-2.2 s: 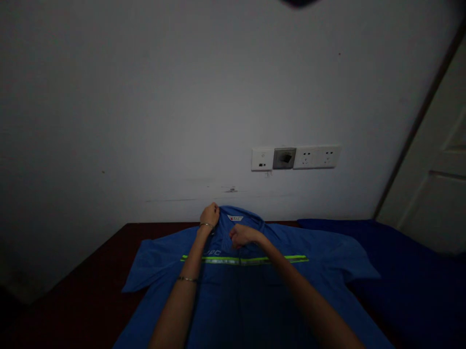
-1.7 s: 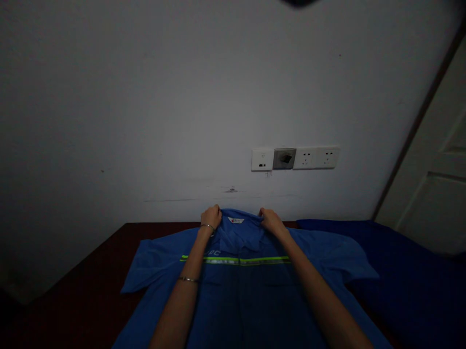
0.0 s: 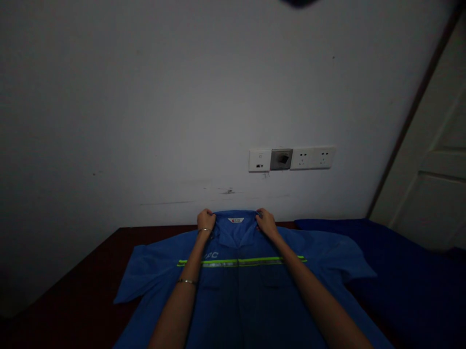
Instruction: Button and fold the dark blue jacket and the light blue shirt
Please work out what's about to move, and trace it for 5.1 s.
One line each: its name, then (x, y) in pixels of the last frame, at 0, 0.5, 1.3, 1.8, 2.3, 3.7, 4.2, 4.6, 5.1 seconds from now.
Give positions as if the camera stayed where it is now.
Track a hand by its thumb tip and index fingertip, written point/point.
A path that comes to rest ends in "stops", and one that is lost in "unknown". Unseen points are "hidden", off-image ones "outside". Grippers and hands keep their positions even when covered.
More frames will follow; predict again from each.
light blue shirt: (239, 290) (240, 291) (239, 292) (239, 292) (240, 294) hidden (246, 301) stops
left hand: (213, 216)/(213, 215) (210, 223)/(212, 224) (216, 223)/(216, 221) (207, 230)/(204, 229) (197, 225)/(198, 225) (268, 261)/(270, 261) (354, 321)/(342, 283) (355, 325)/(349, 291) unknown
right hand: (257, 215)/(256, 212) (261, 217)/(258, 216) (252, 224)/(258, 220) (260, 218)/(263, 221) (264, 217)/(266, 218) unknown

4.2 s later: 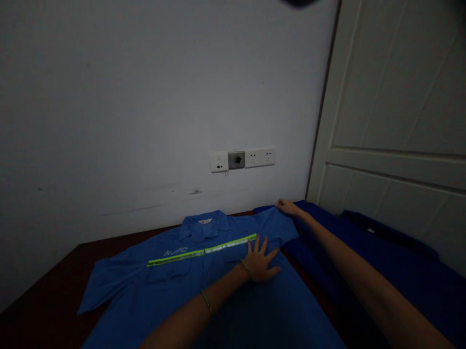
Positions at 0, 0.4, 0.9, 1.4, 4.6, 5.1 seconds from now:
right hand: (277, 205)/(276, 207) (273, 206)/(274, 206) (275, 205)/(278, 210) (267, 204)/(270, 208) (272, 244)/(272, 249) (265, 243)/(271, 249)

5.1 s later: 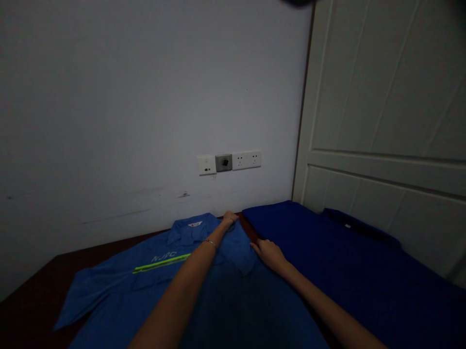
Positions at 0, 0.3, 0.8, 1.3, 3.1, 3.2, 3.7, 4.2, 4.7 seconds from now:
light blue shirt: (202, 286) (201, 287) (202, 286) (202, 285) hidden hidden hidden (198, 304) (196, 319)
right hand: (252, 244)/(258, 249) (253, 248)/(257, 248) (252, 248)/(256, 245) (257, 249)/(246, 239) (126, 304)/(124, 305) (102, 317)/(97, 319) unknown

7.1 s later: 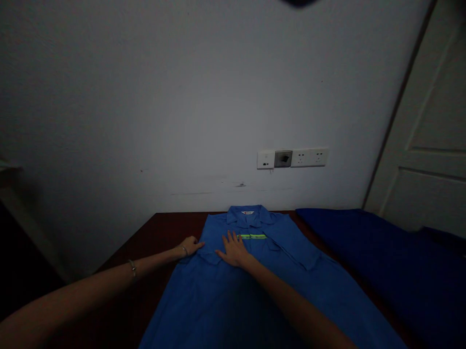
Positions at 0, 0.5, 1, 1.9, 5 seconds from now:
light blue shirt: (256, 276) (255, 277) (256, 278) (257, 288) (251, 246)
left hand: (204, 243)/(197, 247) (206, 246)/(205, 236) (218, 256)/(217, 240) (246, 244)/(245, 232) unknown
right hand: (216, 251)/(223, 236) (217, 252)/(223, 237) (221, 250)/(224, 236) (268, 248)/(266, 237) (295, 204)/(292, 201)

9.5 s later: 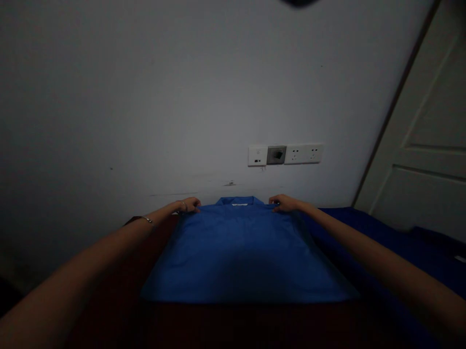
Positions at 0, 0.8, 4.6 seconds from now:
light blue shirt: (244, 250) (456, 289) outside
left hand: (198, 212)/(198, 211) (251, 150)/(249, 148) (310, 201)/(309, 198)
right hand: (274, 211)/(270, 208) outside (387, 257)/(360, 229)

